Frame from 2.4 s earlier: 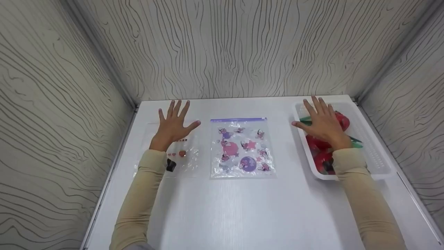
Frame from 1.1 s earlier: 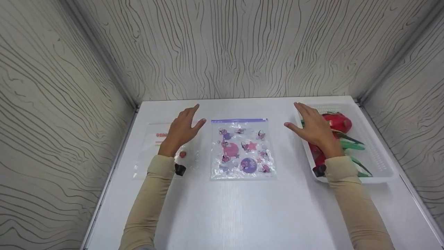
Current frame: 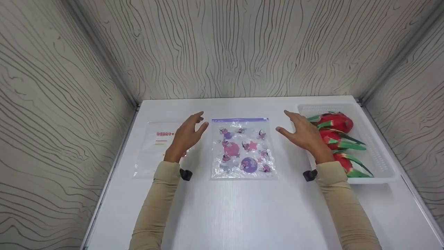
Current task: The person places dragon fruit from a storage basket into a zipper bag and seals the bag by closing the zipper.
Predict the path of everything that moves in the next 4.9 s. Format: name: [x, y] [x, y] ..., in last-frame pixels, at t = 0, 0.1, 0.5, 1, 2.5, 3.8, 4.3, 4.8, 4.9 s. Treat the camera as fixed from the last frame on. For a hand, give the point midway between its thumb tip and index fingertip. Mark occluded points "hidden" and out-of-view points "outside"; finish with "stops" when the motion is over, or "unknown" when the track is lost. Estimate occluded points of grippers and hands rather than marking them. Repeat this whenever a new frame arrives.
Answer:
left hand: [211, 124] [211, 125] [212, 127] [212, 131] [214, 143] [218, 151] stops
right hand: [286, 126] [286, 127] [282, 130] [279, 132] [275, 144] [276, 150] stops

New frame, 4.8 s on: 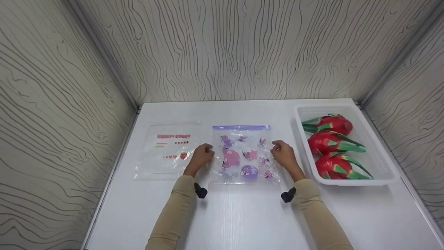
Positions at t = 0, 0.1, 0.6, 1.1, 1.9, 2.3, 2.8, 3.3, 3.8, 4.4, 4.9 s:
clear cartoon-print bag with purple zipper: [243, 154] [243, 154] [242, 150] [242, 151] [242, 154] [242, 153] [245, 149] [249, 145] [251, 141] [251, 139] [244, 142]
left hand: [218, 156] [218, 156] [218, 152] [218, 147] [217, 144] [219, 140] [221, 136] [224, 137] [240, 138] [251, 135] [252, 133]
right hand: [278, 152] [278, 152] [278, 151] [278, 149] [276, 144] [279, 141] [278, 140] [281, 138] [277, 138] [271, 141] [263, 148]

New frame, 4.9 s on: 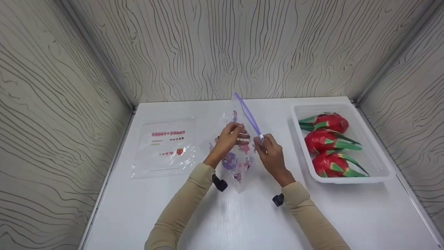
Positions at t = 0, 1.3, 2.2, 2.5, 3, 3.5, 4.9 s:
left hand: [249, 133] [248, 136] [255, 142] [252, 142] [247, 142] [238, 140] [234, 142]
right hand: [260, 147] [258, 143] [256, 138] [260, 141] [262, 143] stops

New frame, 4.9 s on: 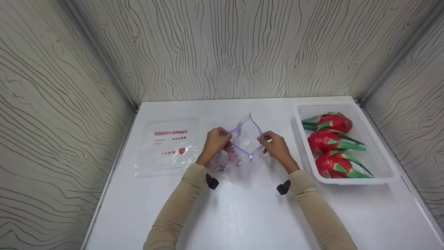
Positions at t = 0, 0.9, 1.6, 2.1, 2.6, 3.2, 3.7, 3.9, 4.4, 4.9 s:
right hand: [265, 145] [267, 141] [274, 137] [280, 132] [286, 130] [297, 129] [306, 130] [309, 131] [314, 134] [319, 136]

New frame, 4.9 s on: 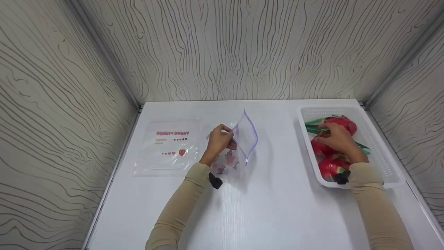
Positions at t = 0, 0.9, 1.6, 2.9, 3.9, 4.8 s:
right hand: [323, 139] [332, 145] [335, 148] [336, 147] stops

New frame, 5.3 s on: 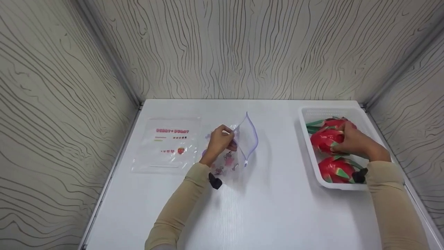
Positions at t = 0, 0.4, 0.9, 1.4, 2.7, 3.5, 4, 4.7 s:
red dragon fruit with green leaves: [329, 141] [329, 139] [328, 137] [328, 133] [321, 127] [310, 128] [303, 128] [293, 129]
right hand: [339, 146] [337, 141] [336, 142] [338, 140] [327, 133] [317, 133] [310, 134] [300, 135]

